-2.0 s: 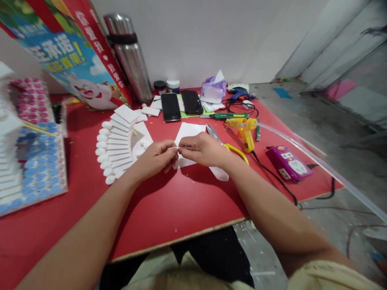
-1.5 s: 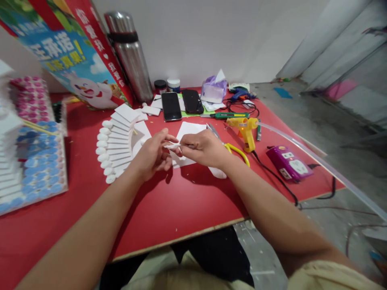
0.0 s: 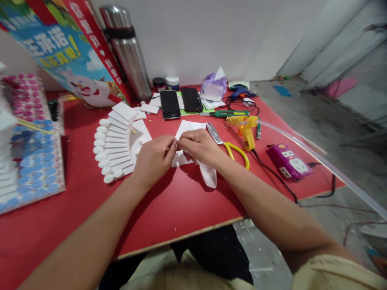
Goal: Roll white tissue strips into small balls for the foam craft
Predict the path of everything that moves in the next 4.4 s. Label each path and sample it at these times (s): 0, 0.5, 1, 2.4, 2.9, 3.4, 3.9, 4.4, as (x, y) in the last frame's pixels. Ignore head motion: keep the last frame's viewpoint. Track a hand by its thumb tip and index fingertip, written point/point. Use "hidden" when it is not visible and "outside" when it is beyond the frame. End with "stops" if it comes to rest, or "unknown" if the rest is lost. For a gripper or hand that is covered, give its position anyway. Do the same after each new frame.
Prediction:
white tissue strip: (205, 170) (204, 170) (203, 168) (202, 169) (196, 166) (200, 164) (203, 164) (199, 164)
left hand: (177, 142)/(175, 152) (176, 145)/(175, 151) (176, 146)/(179, 143) (176, 142)/(185, 140) (175, 142)/(180, 143) (176, 139)/(175, 142) (175, 140)/(176, 142) (173, 143)/(180, 140)
right hand: (180, 142)/(184, 153) (180, 144)/(185, 155) (176, 141)/(180, 153) (180, 140)/(181, 152) (177, 138)/(178, 150) (176, 141)/(181, 143) stops

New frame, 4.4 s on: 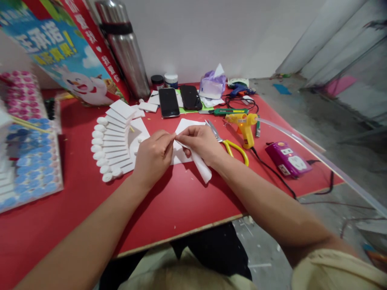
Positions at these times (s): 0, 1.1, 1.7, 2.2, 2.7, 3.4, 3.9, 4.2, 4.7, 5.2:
white tissue strip: (198, 163) (197, 157) (195, 165) (199, 160) (197, 158) (196, 156) (197, 160) (194, 162) (198, 159) (194, 155)
right hand: (176, 137)/(182, 142) (177, 123)/(178, 139) (173, 138)/(177, 147) (176, 138)/(179, 143) (175, 135)/(178, 142) (177, 133)/(177, 139) (175, 137)/(183, 142) (175, 139)/(179, 145) (178, 139)/(181, 144) (180, 122)/(181, 136)

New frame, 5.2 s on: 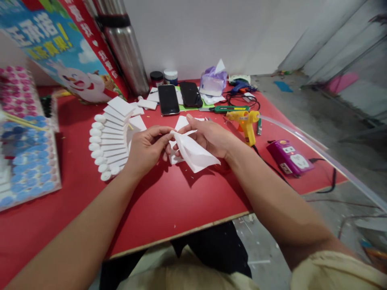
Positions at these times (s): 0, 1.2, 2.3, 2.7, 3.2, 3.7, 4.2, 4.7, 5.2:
white tissue strip: (193, 153) (176, 143) (191, 150) (192, 151) (193, 154) (191, 158) (196, 155) (197, 155) (193, 155)
right hand: (180, 119)/(181, 134) (177, 134)/(180, 142) (179, 125)/(177, 137) (173, 132)/(175, 140) (174, 137)/(180, 140) (175, 136)/(178, 143) (176, 136)/(180, 141) (176, 137)/(181, 143) (177, 138)/(178, 144)

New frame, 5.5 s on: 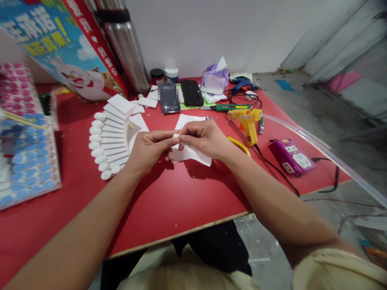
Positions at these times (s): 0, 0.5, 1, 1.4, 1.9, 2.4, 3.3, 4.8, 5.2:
white tissue strip: (195, 153) (194, 152) (195, 152) (195, 156) (195, 146) (175, 134) (177, 138) (177, 139) (187, 145)
right hand: (177, 138)/(179, 144) (173, 136)/(179, 143) (179, 137)/(182, 140) (179, 136)/(183, 140) (180, 129)/(176, 137) (173, 135)/(179, 138) (177, 137)/(181, 141) (177, 137)/(180, 141) (180, 117)/(176, 139)

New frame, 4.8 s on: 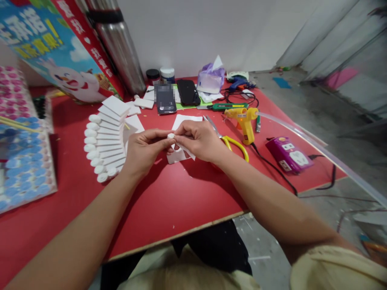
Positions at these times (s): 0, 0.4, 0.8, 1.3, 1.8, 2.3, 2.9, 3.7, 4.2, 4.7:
white tissue strip: (174, 139) (183, 145) (183, 142) (170, 132) (171, 139) (173, 135) (183, 139) (170, 133) (171, 138) (171, 138)
left hand: (177, 139)/(174, 135) (173, 136)/(173, 132) (173, 136)/(173, 133) (172, 134)/(170, 133) (177, 143)/(168, 140) (177, 138)/(177, 132) (172, 137)/(179, 132) (173, 134)/(174, 131) (176, 140)/(171, 137) (176, 141)/(175, 133)
right hand: (173, 138)/(177, 142) (176, 117)/(172, 139) (172, 126)/(173, 139) (172, 134)/(174, 145) (175, 140)/(180, 150) (175, 135)/(183, 148) (176, 129)/(175, 135) (173, 133)/(178, 141) (176, 141)/(176, 146) (174, 137)/(178, 145)

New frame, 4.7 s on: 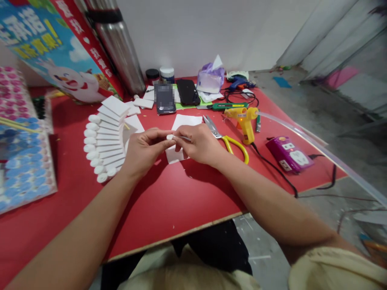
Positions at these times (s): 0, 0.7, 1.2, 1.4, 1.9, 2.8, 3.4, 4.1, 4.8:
left hand: (176, 141)/(175, 133) (173, 137)/(171, 135) (170, 136)/(171, 132) (171, 136)/(169, 133) (177, 138)/(168, 136) (176, 137)/(175, 133) (177, 139)/(169, 137) (178, 144)/(172, 138) (178, 140)/(180, 137)
right hand: (174, 137)/(177, 145) (173, 142)/(174, 146) (175, 126)/(174, 137) (172, 132)/(172, 141) (175, 137)/(176, 142) (169, 137)/(177, 142) (175, 138)/(176, 143) (175, 140)/(177, 147) (176, 139)/(181, 145)

